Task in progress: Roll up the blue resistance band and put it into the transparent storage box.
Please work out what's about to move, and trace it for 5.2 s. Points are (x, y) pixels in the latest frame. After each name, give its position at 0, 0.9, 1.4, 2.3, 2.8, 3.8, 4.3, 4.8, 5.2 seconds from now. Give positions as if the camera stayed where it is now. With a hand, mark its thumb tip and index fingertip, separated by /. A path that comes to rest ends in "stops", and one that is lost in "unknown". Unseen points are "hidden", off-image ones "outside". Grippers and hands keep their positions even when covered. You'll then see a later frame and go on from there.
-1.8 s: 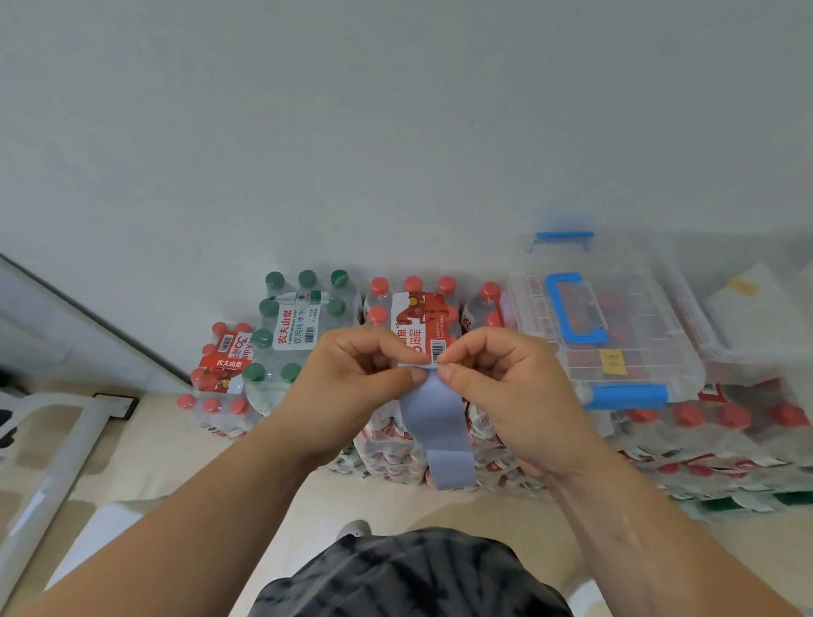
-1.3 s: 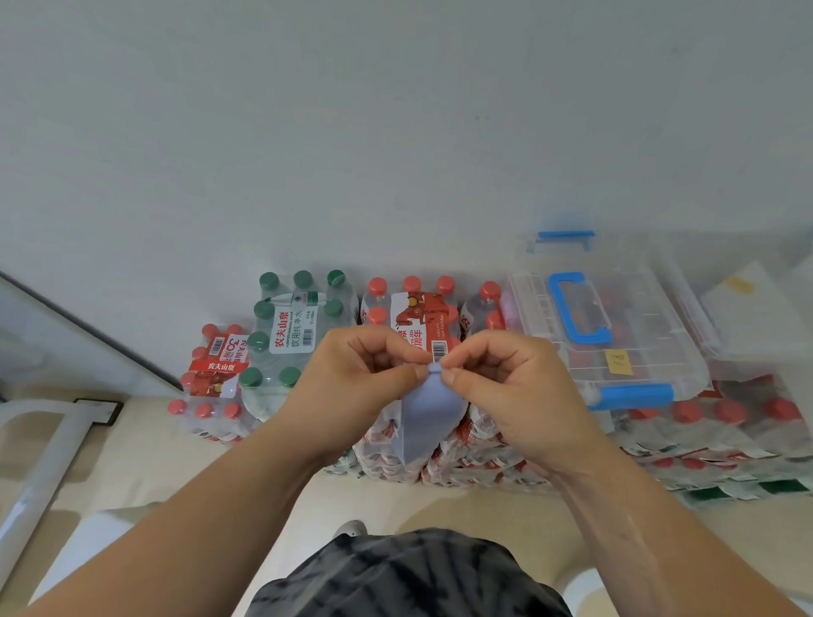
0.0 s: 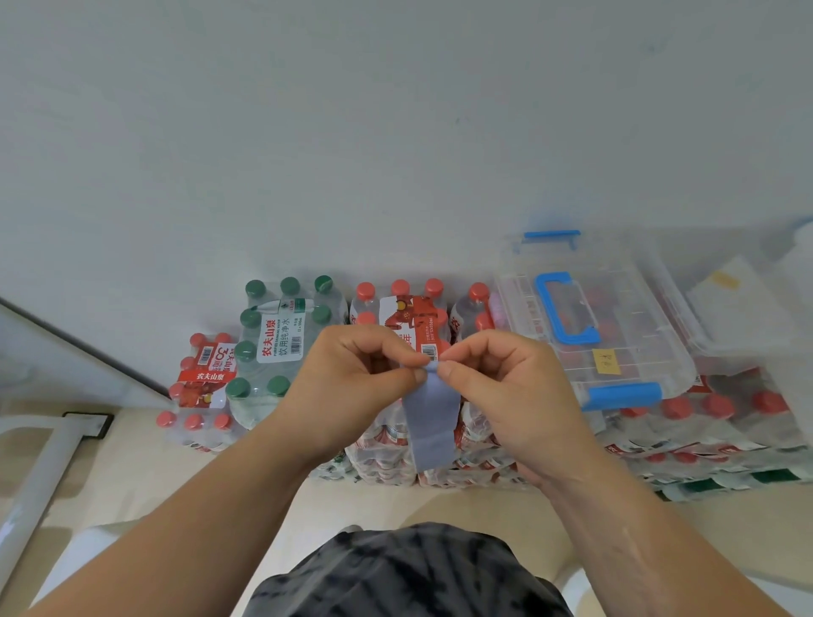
light blue resistance band: (432, 410) (431, 405) (433, 400) (446, 400) (448, 385) (448, 386) (453, 377) stops
left hand: (416, 370)/(426, 364) (428, 361)/(434, 351) (430, 362)/(439, 352) (435, 359)/(446, 339) (438, 355)/(447, 334) (447, 347)/(456, 329) (439, 342)/(453, 321) (441, 344)/(454, 328) (447, 345)/(457, 322)
right hand: (434, 365)/(437, 363) (441, 360)/(443, 350) (448, 354)/(454, 340) (451, 357)/(454, 345) (467, 346)/(468, 338) (469, 342)/(478, 338) (472, 342)/(479, 339) (473, 342)/(482, 340) (478, 333)/(484, 334)

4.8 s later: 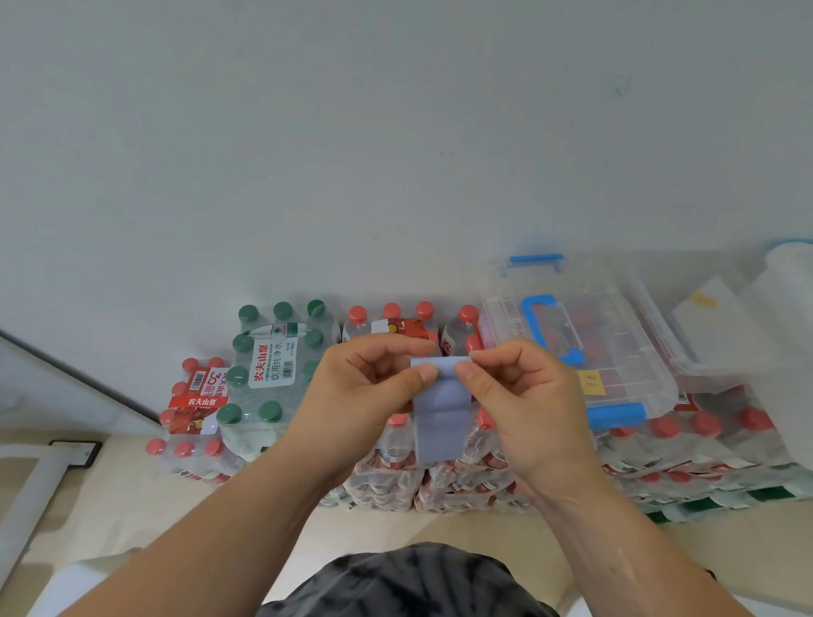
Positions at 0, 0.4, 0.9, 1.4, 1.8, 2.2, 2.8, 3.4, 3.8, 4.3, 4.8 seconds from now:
left hand: (428, 369)/(439, 353) (434, 370)/(442, 347) (431, 368)/(439, 345) (437, 379)/(441, 348) (434, 365)/(439, 346) (431, 370)/(434, 338) (425, 373)/(429, 353) (428, 365)/(433, 346) (432, 374)/(434, 354) (435, 384)/(436, 360) (444, 372)/(441, 361)
right hand: (459, 366)/(467, 365) (463, 358)/(469, 358) (465, 357)/(470, 356) (465, 357)/(469, 352) (462, 356)/(471, 346) (458, 358)/(466, 360) (453, 359)/(458, 375) (458, 359)/(469, 350) (457, 361)/(466, 368) stops

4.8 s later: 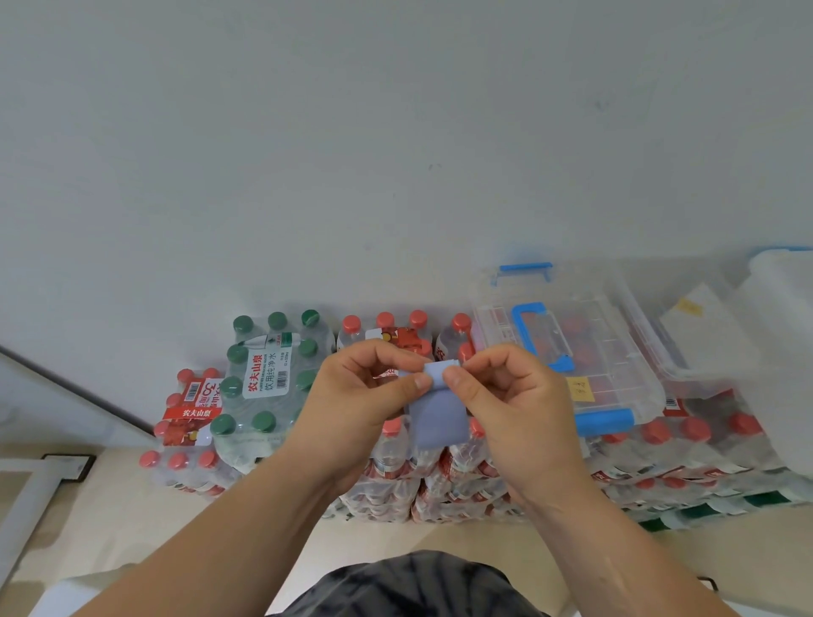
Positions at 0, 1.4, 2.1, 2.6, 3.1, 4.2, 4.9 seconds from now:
light blue resistance band: (436, 398) (440, 391) (470, 381) (561, 388) (546, 354) (475, 352) (562, 348)
left hand: (432, 380)/(428, 369) (436, 387)/(437, 366) (464, 389)/(461, 373) (562, 395)/(570, 354) (548, 350)/(562, 325) (465, 367)/(491, 322) (554, 374)/(588, 328)
right hand: (446, 368)/(457, 373) (456, 366)/(467, 383) (493, 380)/(501, 371) (567, 396)/(568, 362) (553, 345)/(561, 337) (493, 357)/(505, 341) (574, 343)/(598, 331)

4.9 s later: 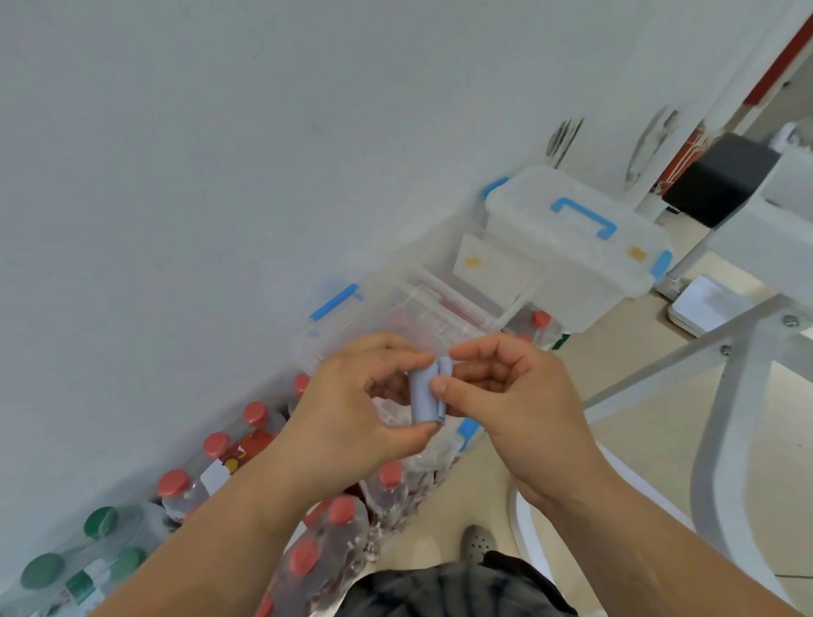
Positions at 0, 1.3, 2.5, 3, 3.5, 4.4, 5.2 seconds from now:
light blue resistance band: (428, 391) (634, 255) (635, 232) (629, 243) (625, 243) (511, 198) (637, 265)
left hand: (436, 418)/(436, 356) (628, 256)/(641, 233) (628, 237)/(657, 232) (640, 262)/(650, 243) (638, 261)/(644, 244) (516, 198)/(532, 192) (642, 312)/(648, 288)
right hand: (436, 381)/(448, 358) (638, 252)/(658, 249) (667, 251)/(683, 248) (646, 266)/(674, 251) (667, 277)/(680, 262) (551, 227)/(545, 200) (662, 277)/(662, 272)

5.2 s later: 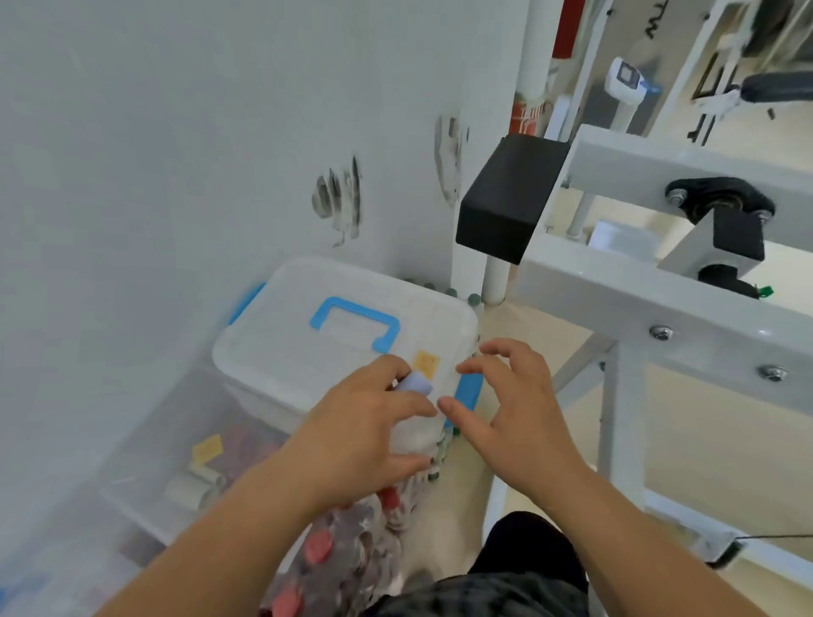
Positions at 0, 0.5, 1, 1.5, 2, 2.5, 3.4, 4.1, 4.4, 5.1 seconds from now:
light blue resistance band: (413, 384) (411, 374) (409, 360) (398, 353) (385, 363) (407, 359) (164, 480) (108, 544) (121, 490) (262, 334)
white box lid with blue handle: (344, 343) (350, 335) (349, 332) (344, 330) (340, 333) (345, 324) (179, 519) (148, 604) (138, 601) (138, 601)
left hand: (428, 463)/(436, 413) (419, 446)/(410, 407) (416, 422)/(405, 392) (412, 422)/(400, 388) (406, 430)/(395, 396) (426, 412)/(410, 383) (213, 494)/(235, 486) (147, 555)/(171, 524) (171, 458)/(176, 450) (286, 339)/(246, 332)
right hand: (444, 399)/(456, 371) (434, 420)/(448, 393) (436, 421)/(445, 374) (454, 353)/(465, 334) (428, 356)/(457, 313) (447, 352)/(469, 304) (313, 438)/(285, 383) (229, 466)/(220, 441) (216, 427)/(221, 416) (282, 329)/(290, 340)

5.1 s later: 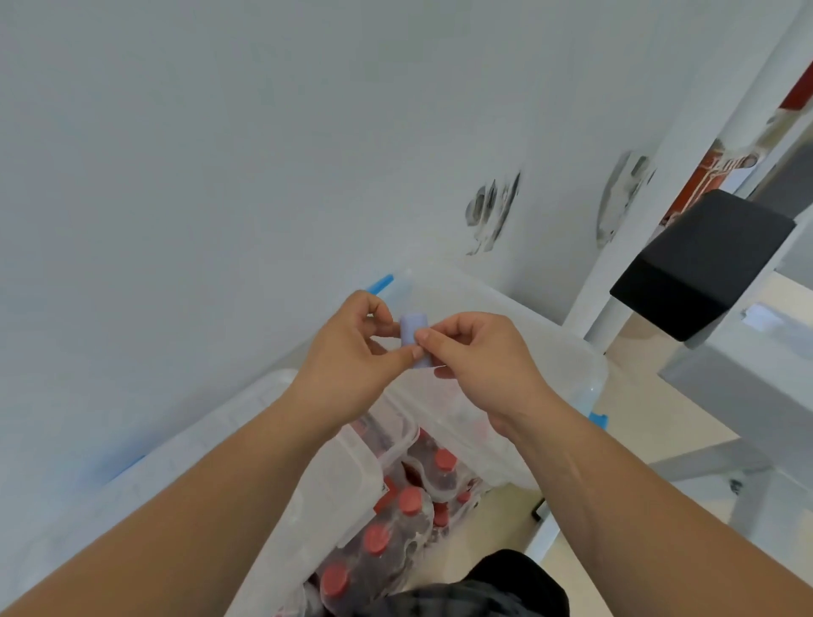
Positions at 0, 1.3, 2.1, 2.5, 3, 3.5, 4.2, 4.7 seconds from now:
light blue resistance band: (414, 336) (386, 363) (391, 364) (387, 366) hidden hidden hidden hidden
white box lid with blue handle: (210, 515) (210, 515) (210, 515) (210, 515) (234, 521) (246, 502) (451, 374) (464, 374)
left hand: (426, 345)/(393, 325) (397, 382)/(365, 312) (398, 378)/(366, 311) (376, 377)/(345, 309) (250, 497)/(214, 429) (232, 514)/(202, 442) (388, 394)/(354, 320) (428, 379)/(412, 299)
right hand: (421, 331)/(423, 344) (386, 369)/(399, 374) (405, 356)/(406, 360) (405, 313)/(392, 314) (311, 417)/(324, 389) (328, 392)/(341, 396) (584, 379)/(595, 368) (554, 419)/(600, 386)

